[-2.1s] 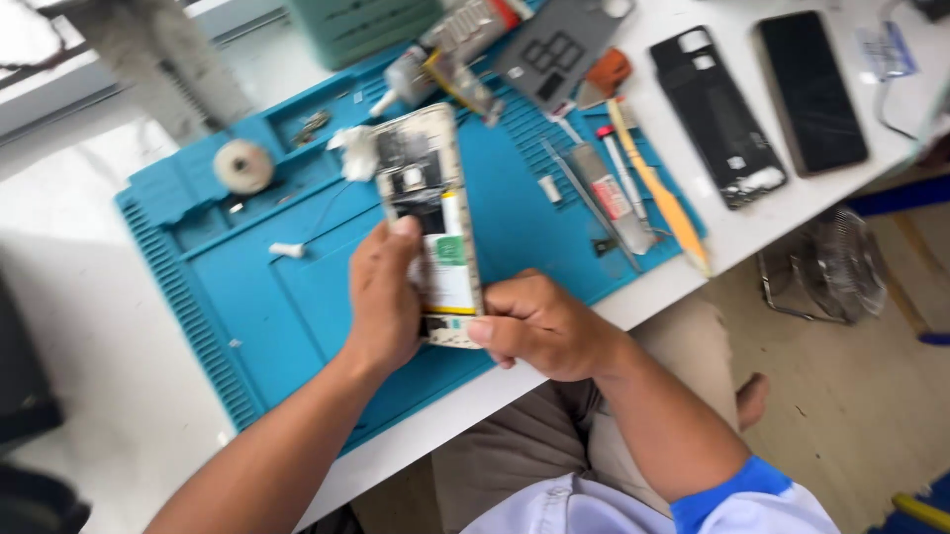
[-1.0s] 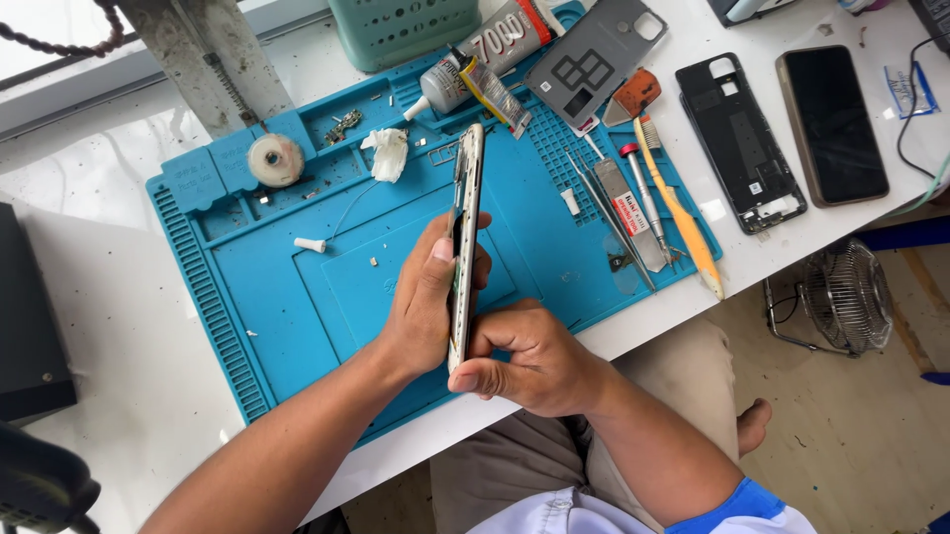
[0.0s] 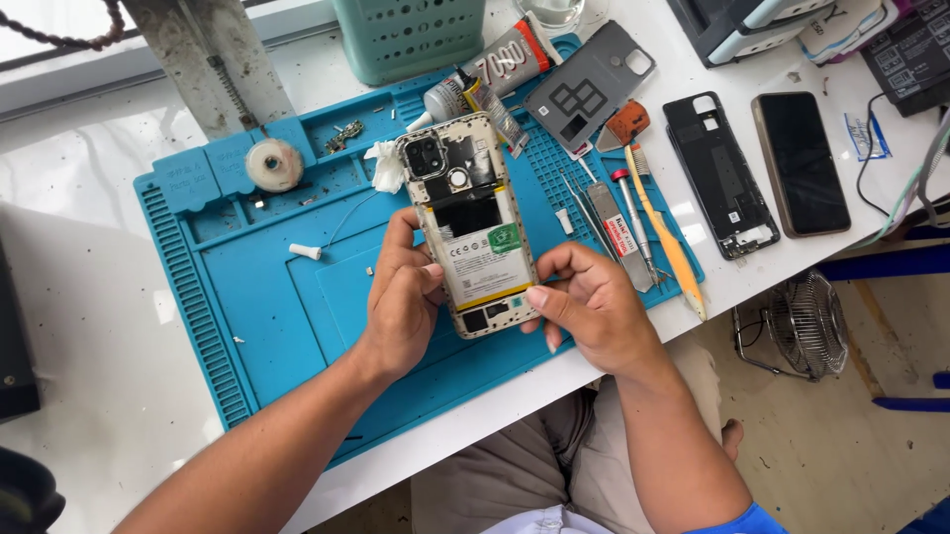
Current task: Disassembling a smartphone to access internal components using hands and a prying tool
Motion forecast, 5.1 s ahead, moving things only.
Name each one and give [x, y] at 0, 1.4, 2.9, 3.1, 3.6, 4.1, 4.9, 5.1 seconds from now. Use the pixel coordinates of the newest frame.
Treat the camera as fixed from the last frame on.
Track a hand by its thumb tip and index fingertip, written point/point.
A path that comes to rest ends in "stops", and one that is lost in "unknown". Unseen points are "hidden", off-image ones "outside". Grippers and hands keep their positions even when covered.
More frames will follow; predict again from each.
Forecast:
opened smartphone with exposed battery: [471, 227] [462, 258] [486, 301] [488, 303] [487, 306] [475, 296] [482, 300] [482, 300]
metal tweezers: [595, 231] [595, 231] [597, 214] [651, 273] [734, 374] [661, 368] [657, 389] [655, 385]
left hand: [437, 277]/[446, 226] [459, 277]/[423, 244] [512, 347]/[501, 248] [512, 346]/[498, 257] [521, 351]/[512, 252] [550, 381]/[570, 305] [557, 371]/[568, 299] [557, 370]/[568, 298]
right hand: [531, 294]/[534, 281] [537, 349]/[565, 245] [605, 239]/[615, 232] [648, 263]/[634, 219] [709, 381]/[684, 358] [636, 350]/[633, 331] [618, 347]/[627, 351] [618, 344]/[627, 349]

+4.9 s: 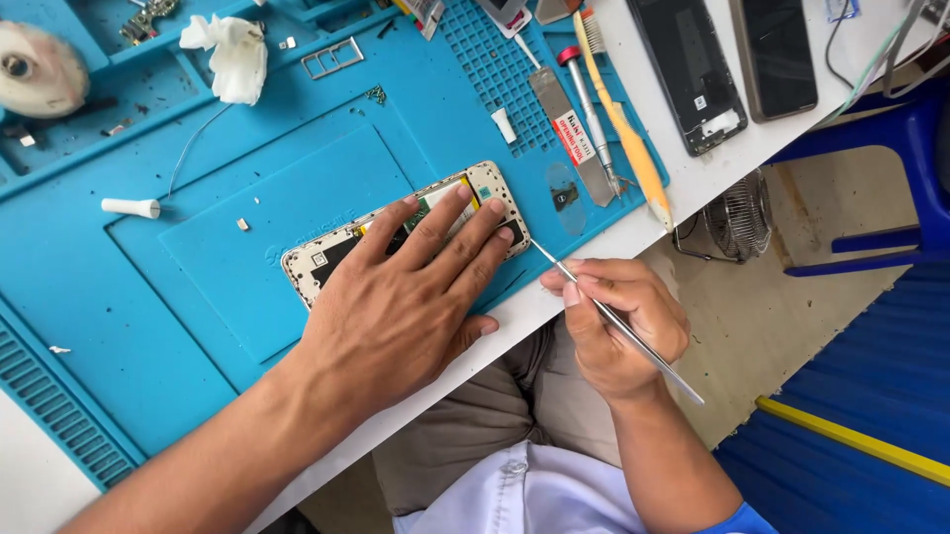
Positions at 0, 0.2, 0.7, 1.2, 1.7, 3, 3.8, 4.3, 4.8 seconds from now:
metal tweezers: [617, 322] [615, 316] [603, 311] [597, 313] [600, 310] [598, 304] [584, 296] [591, 301] [590, 305]
right hand: [573, 284]/[583, 287] [573, 279]/[583, 283] [566, 279]/[576, 282] [559, 276]/[569, 283] [564, 278]/[573, 283] [558, 271]/[566, 272] [547, 263]/[556, 259] [556, 267]/[564, 271] [547, 269]/[554, 266]

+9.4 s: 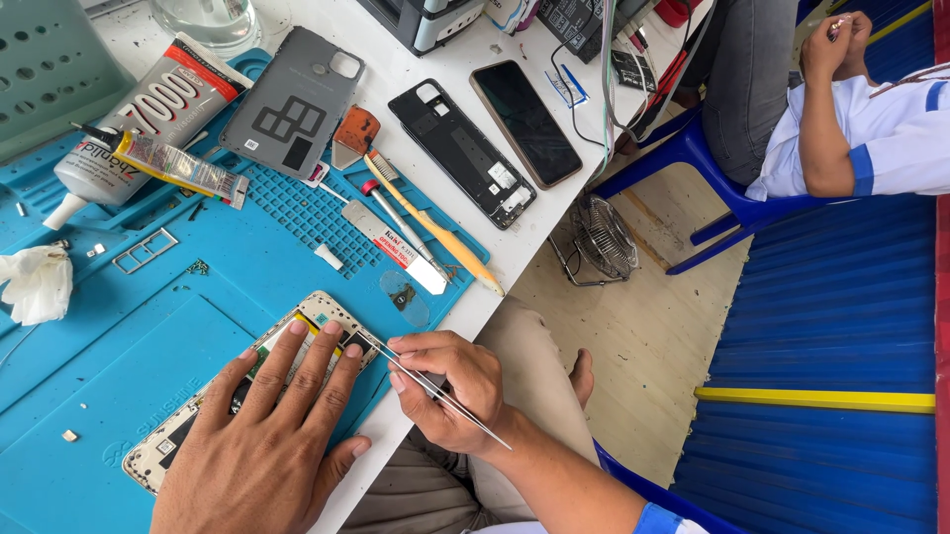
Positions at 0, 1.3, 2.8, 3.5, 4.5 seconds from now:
right hand: [396, 376]/[406, 360] [397, 379]/[408, 361] [401, 378]/[414, 366] [416, 370]/[427, 363] [412, 368]/[421, 366]

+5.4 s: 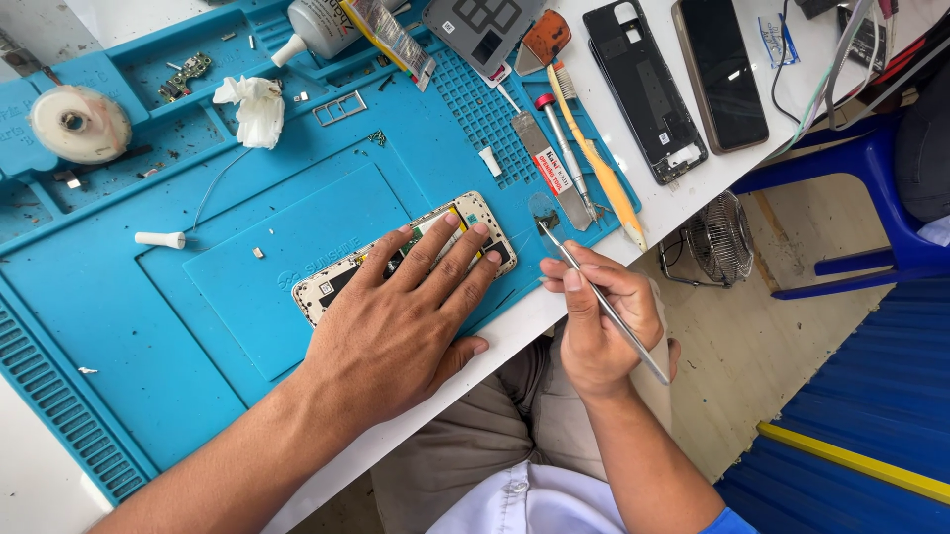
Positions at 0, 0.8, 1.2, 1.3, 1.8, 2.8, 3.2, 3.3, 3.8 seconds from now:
metal tweezers: [603, 301] [600, 337] [588, 356] [590, 363] [624, 350] [607, 362] [603, 359] [604, 357] [593, 302]
left hand: [495, 344]/[495, 256] [489, 339]/[517, 267] [498, 313]/[513, 265] [499, 304]/[510, 273] [494, 305]/[490, 308] [487, 313]/[499, 312] [489, 319]/[493, 316] [483, 319]/[491, 316] [498, 333]/[478, 332]
right hand: [573, 275]/[583, 271] [567, 318]/[577, 314] [556, 334]/[566, 333] [559, 340]/[570, 338] [594, 325]/[606, 320] [574, 346]/[580, 337] [574, 346]/[579, 340] [578, 343]/[582, 337] [552, 276]/[562, 276]

